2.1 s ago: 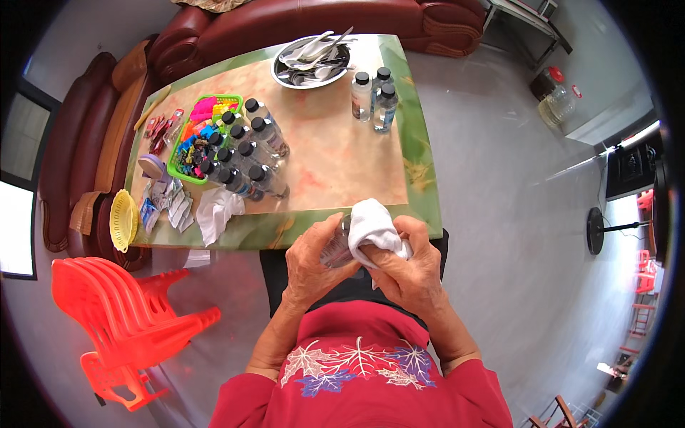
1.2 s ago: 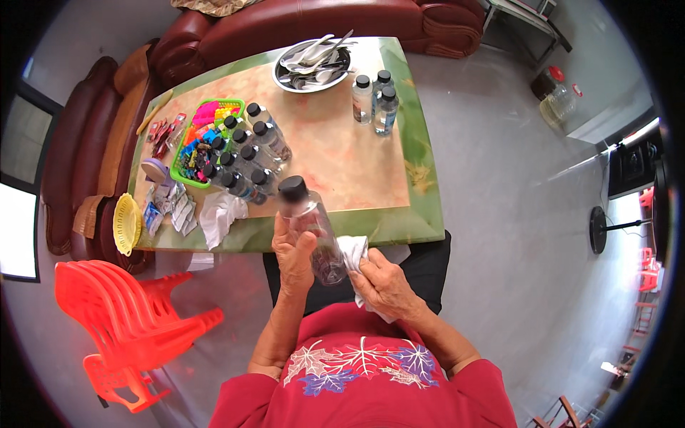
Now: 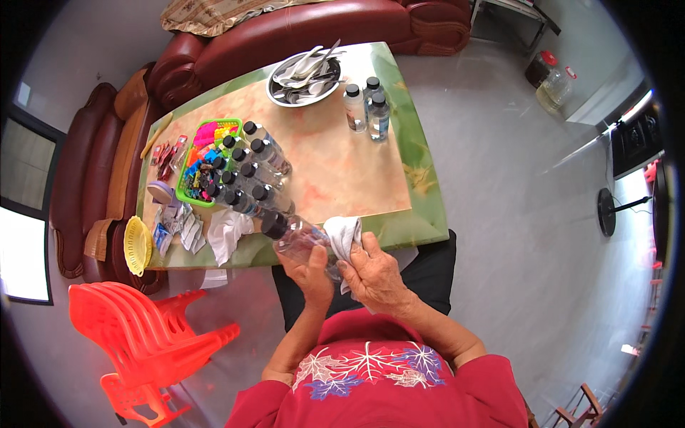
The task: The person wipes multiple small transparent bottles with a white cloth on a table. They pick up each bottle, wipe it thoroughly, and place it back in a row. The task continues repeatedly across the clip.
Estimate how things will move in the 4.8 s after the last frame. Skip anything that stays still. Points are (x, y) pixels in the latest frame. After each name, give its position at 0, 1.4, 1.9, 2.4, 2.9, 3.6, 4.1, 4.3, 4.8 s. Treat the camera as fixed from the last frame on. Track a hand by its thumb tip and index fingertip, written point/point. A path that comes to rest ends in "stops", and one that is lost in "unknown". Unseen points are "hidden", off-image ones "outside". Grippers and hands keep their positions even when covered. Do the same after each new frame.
white cloth: (344, 235) (407, 208) (409, 210) (410, 208) (408, 206) (351, 205) (378, 219) (374, 253) (367, 221)
clear bottle with black cap: (302, 243) (352, 125) (358, 121) stops
clear bottle with black cap: (274, 201) (274, 201) (274, 201) (274, 201) (278, 205) (329, 222) (344, 236) (337, 230) (367, 247)
left hand: (318, 246)/(290, 228) (359, 141)/(337, 126) (366, 138)/(343, 121) (315, 219)/(287, 210) (279, 205)/(262, 196) (337, 218)/(324, 200) (306, 215)/(308, 193) (314, 212)/(316, 191) (345, 215)/(341, 196)
right hand: (343, 265)/(346, 244) (403, 224)/(406, 212) (404, 227)/(409, 214) (408, 227)/(411, 212) (405, 224)/(409, 211) (343, 230)/(349, 204) (378, 195)/(384, 194) (369, 235)/(370, 235) (365, 196)/(355, 194)

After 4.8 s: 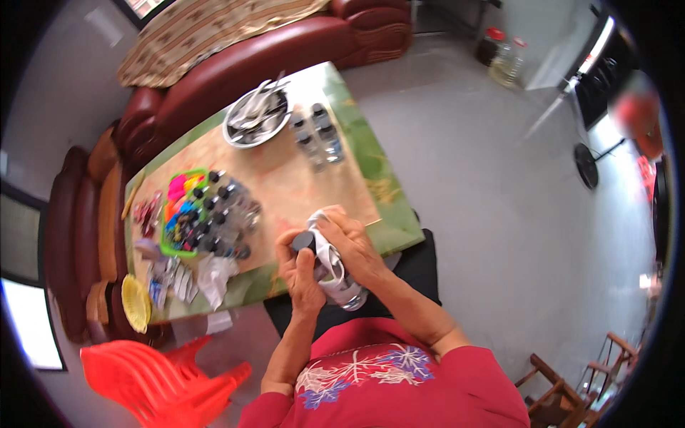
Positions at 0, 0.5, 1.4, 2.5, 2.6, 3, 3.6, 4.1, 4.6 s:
white cloth: (326, 248) (311, 245) (331, 214) (313, 241) (342, 231) (306, 234) (326, 247) (327, 241) (331, 267)
clear bottle with black cap: (330, 273) (291, 256) (302, 290) (306, 281) (306, 280) (324, 281) (279, 252) (284, 250) (319, 265)
left hand: (301, 249)/(298, 232) (270, 222)/(264, 209) (314, 262)/(313, 257) (251, 235)/(290, 227) (260, 233)/(280, 223) (287, 246)/(291, 236) (225, 242)/(243, 227) (246, 250)/(254, 230) (320, 273)/(300, 244)
right hand: (319, 227)/(311, 226) (307, 227)/(295, 212) (377, 181)/(364, 175) (327, 267)/(329, 233) (354, 242)/(351, 220) (314, 242)/(316, 224) (325, 259)/(330, 235) (331, 266)/(331, 241) (316, 218)/(304, 222)

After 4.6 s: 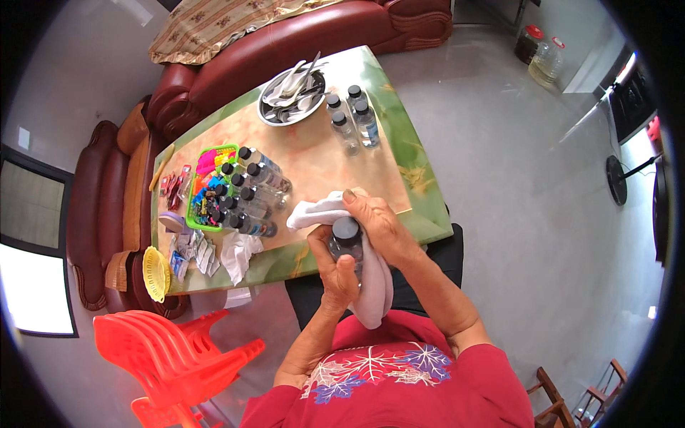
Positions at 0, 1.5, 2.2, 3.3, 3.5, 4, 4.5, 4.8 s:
white cloth: (359, 251) (357, 271) (344, 248) (363, 265) (339, 224) (344, 257) (346, 243) (347, 258)
clear bottle with black cap: (347, 248) hidden (359, 270) (346, 265) (317, 246) (296, 243) (319, 242) (316, 246)
left hand: (348, 256)/(329, 224) (372, 307)/(337, 209) (378, 299)/(356, 238) (347, 286)/(322, 229) (317, 265)/(306, 224) (253, 260)/(286, 211) (306, 250)/(316, 224) (311, 265)/(314, 231)
right hand: (349, 199)/(336, 202) (362, 277)/(352, 250) (354, 230)/(347, 232) (343, 222)/(322, 216) (338, 252)/(336, 219) (348, 233)/(333, 226) (342, 226)/(342, 202) (329, 228)/(321, 204)

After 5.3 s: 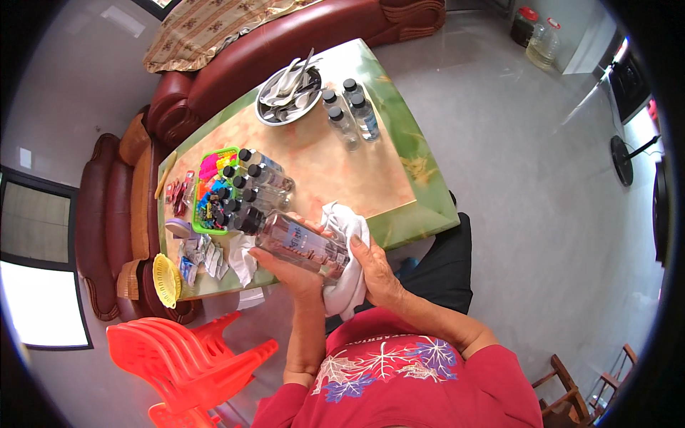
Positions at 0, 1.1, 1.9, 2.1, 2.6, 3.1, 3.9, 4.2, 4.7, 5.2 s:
white cloth: (348, 255) (331, 237) (361, 265) (360, 217) (386, 222) (420, 191) stops
clear bottle with black cap: (296, 244) (312, 252) (306, 244) (337, 244) (351, 220) (368, 157) (373, 134) stops
clear bottle with black cap: (271, 179) (271, 179) (271, 179) (271, 179) (271, 179) (271, 179) (271, 179) (271, 179) (271, 179) (291, 180)
left hand: (245, 252)/(282, 215) (323, 275)/(302, 231) (295, 257)/(293, 227) (353, 251)/(324, 229) (342, 216)/(324, 199) (370, 162)/(354, 155) (385, 140)/(358, 132) (372, 179)/(343, 173) (258, 177)/(236, 169) (293, 185)/(280, 173)
right hand: (356, 237)/(340, 226) (327, 228)/(318, 208) (356, 252)/(357, 253) (364, 236)/(367, 228) (389, 223)/(393, 211) (415, 211)/(424, 188) (417, 215)/(426, 191) (416, 212)/(429, 187) (420, 210)/(432, 185) (422, 211)/(429, 188)

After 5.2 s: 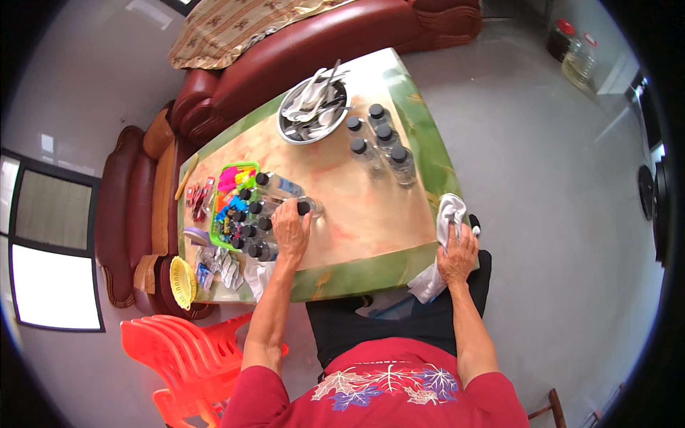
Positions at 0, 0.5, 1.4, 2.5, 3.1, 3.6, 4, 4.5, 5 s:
white cloth: (447, 225) (436, 251) (378, 241) (369, 287) (353, 362) (338, 315) (334, 358) (343, 375) (382, 344)
clear bottle with black cap: (309, 208) (374, 256) (368, 256) (350, 275) hidden hidden hidden hidden hidden
left hand: (311, 213)/(298, 200) (374, 263)/(361, 248) (382, 264)/(362, 239) (372, 295)/(363, 274) (382, 331)/(385, 303) (383, 323)/(382, 289) (379, 336)/(379, 299) (380, 347)/(381, 305) (394, 351)/(381, 308)
right hand: (443, 248)/(454, 225) (444, 237)/(450, 224) (378, 229)/(379, 230) (363, 307)/(371, 272) (347, 384)/(327, 352) (343, 330)/(354, 313) (346, 364)/(329, 348) (344, 386)/(332, 377) (365, 313)/(369, 303)

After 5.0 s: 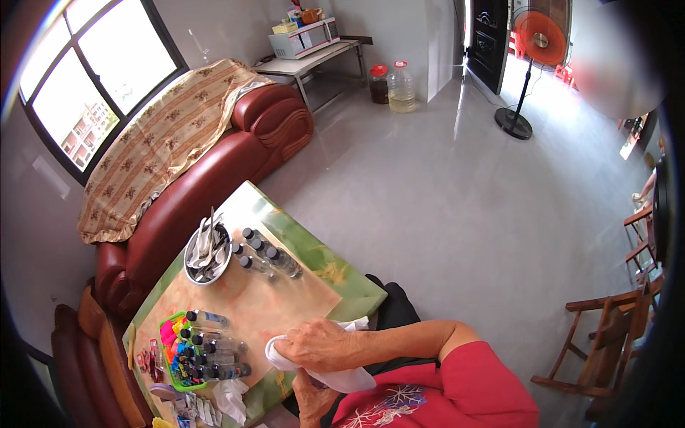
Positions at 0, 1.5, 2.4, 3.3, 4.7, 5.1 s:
white cloth: (326, 369) (321, 361) (328, 351) (289, 339) (314, 392) (302, 348)
clear bottle with black cap: hidden (285, 344) (285, 346) (324, 367) (354, 403) (321, 381)
left hand: (348, 376)/(315, 353) (306, 360)/(292, 337) (312, 343)/(266, 345) (324, 380)/(309, 345) (331, 414)/(354, 375) (326, 399)/(318, 354)
right hand: (297, 354)/(295, 346) (328, 357)/(320, 341) (315, 332)/(310, 337) (303, 352)/(282, 344) (360, 410)/(300, 410) (310, 381)/(286, 357)

